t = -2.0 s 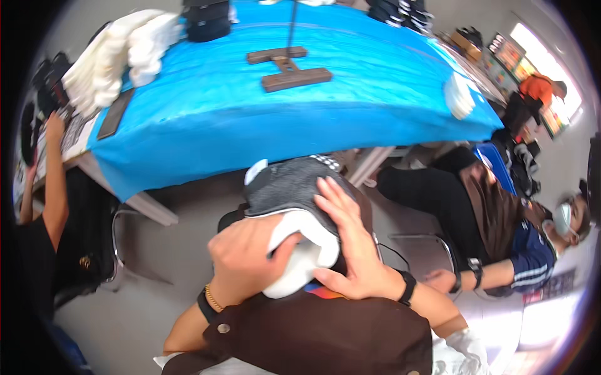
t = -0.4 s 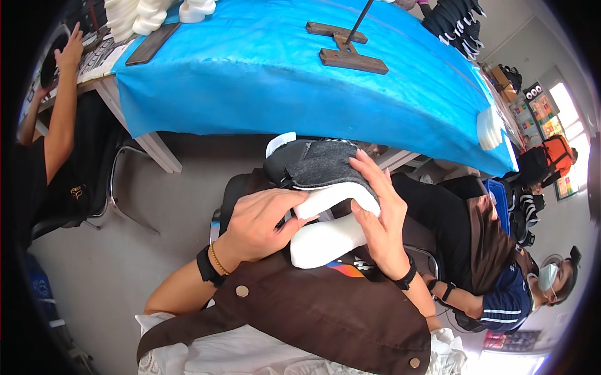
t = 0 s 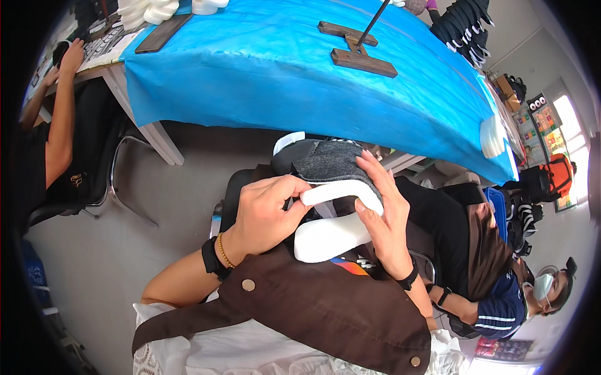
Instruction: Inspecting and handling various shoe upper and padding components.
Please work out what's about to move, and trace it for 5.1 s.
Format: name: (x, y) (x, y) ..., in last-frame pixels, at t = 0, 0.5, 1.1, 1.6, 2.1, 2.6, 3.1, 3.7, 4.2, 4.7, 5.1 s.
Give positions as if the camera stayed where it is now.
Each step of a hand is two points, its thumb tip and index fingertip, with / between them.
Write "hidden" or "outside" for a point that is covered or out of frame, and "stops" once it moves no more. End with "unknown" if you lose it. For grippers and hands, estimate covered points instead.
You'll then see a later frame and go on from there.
dark grey shoe upper: (324, 161) (323, 161) (331, 170) (336, 170) (257, 108) (375, 165) (332, 169) (324, 174) (347, 166) (352, 156) (326, 159)
white foam collar padding: (352, 206) (353, 207) (314, 202) (304, 195) (183, 129) (321, 146) (301, 191) (293, 186) (306, 174) (318, 162) (285, 165)
left hand: (309, 195)/(307, 190) (307, 189)/(297, 181) (282, 177)/(283, 167) (273, 169)/(272, 157) (197, 147)/(203, 122) (283, 139)/(270, 117) (293, 170)/(289, 186) (292, 175)/(302, 162) (317, 203)/(307, 160) (317, 187)/(311, 155) (297, 178)/(291, 151)
right hand: (355, 203)/(361, 158) (353, 212)/(357, 162) (328, 212)/(337, 162) (323, 208)/(330, 161) (413, 197)/(391, 150) (410, 161)/(401, 139) (350, 125)/(356, 117) (331, 188)/(335, 142) (331, 219)/(337, 160) (364, 193)/(354, 148) (328, 200)/(323, 141)

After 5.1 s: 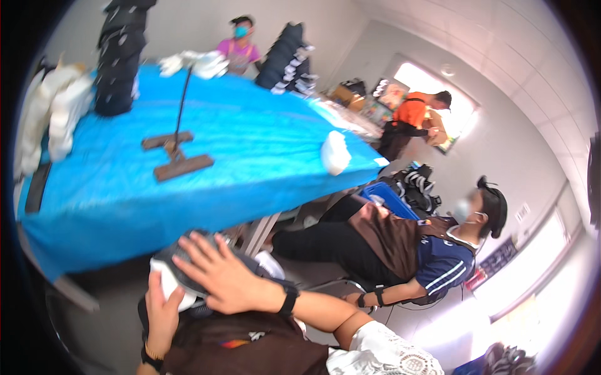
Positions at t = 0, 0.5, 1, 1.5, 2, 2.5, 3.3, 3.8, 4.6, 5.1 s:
dark grey shoe upper: (193, 262) (204, 261) (203, 259) (205, 262) (207, 260) (211, 262) (210, 265) (209, 265) (206, 264) (249, 234)
white foam collar padding: (167, 279) (170, 282) (177, 270) (175, 270) (177, 269) (180, 269) (181, 276) (176, 276) (163, 264) (195, 206)
left hand: (180, 287)/(166, 266) (188, 293)/(171, 267) (197, 286)/(179, 274) (196, 286)/(178, 273) (206, 293)/(183, 267) (207, 303)/(178, 258) (206, 303)/(182, 272) (210, 302)/(182, 260) (190, 274)/(184, 253) (150, 245)/(162, 243)
right hand: (212, 293)/(180, 251) (195, 294)/(180, 252) (221, 290)/(194, 257) (225, 293)/(198, 260) (217, 294)/(196, 256) (212, 295)/(198, 256) (212, 297)/(195, 255) (204, 297)/(195, 255) (223, 262)/(231, 236) (260, 229)/(255, 203)

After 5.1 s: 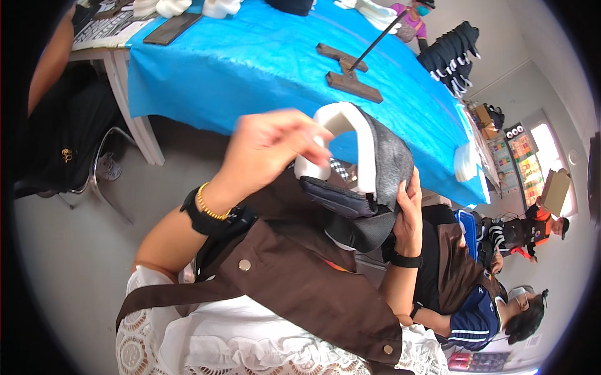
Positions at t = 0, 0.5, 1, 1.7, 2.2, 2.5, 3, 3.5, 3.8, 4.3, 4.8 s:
dark grey shoe upper: (380, 178) (398, 173) (339, 196) (324, 186) (335, 200) (335, 191) (357, 193) (330, 233) stops
white foam collar padding: (346, 127) (358, 156) (263, 211) (279, 205) (289, 188) (286, 199) (285, 191) (301, 206) (299, 207) (302, 209) (301, 217)
left hand: (314, 130)/(320, 137) (310, 189)/(315, 162) (301, 159)/(311, 136) (270, 184)/(271, 181) (314, 207)/(304, 193) (319, 225)/(302, 217) (323, 234)/(325, 222) (319, 206)/(304, 218) (303, 200)/(288, 213) (308, 230)/(306, 209) (291, 234)/(308, 222)
right hand: (396, 180)/(399, 156) (391, 208)/(421, 187) (387, 199)/(387, 187) (341, 208)/(354, 189) (371, 208)/(370, 200) (330, 224)/(322, 199) (306, 242)/(282, 206) (331, 236)/(341, 215) (328, 237)/(338, 220) (336, 240)/(346, 233) (337, 237)/(344, 229)

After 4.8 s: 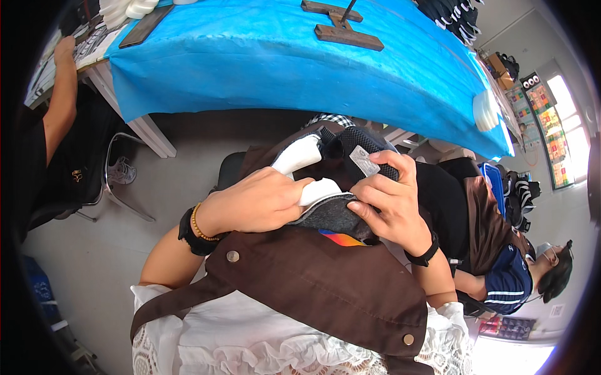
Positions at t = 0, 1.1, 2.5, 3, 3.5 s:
dark grey shoe upper: (343, 199) (344, 200) (344, 141) (340, 145) (365, 128)
white foam collar padding: (308, 183) (309, 181) (292, 145) (275, 113) (275, 103)
left hand: (298, 203)/(316, 188) (328, 227)/(320, 195) (309, 102)/(321, 108) (300, 104)/(297, 109) (268, 111)/(285, 104)
right hand: (349, 202)/(356, 192) (351, 193)/(357, 185) (407, 141)/(362, 122) (323, 183)/(326, 153) (387, 146)/(359, 131)

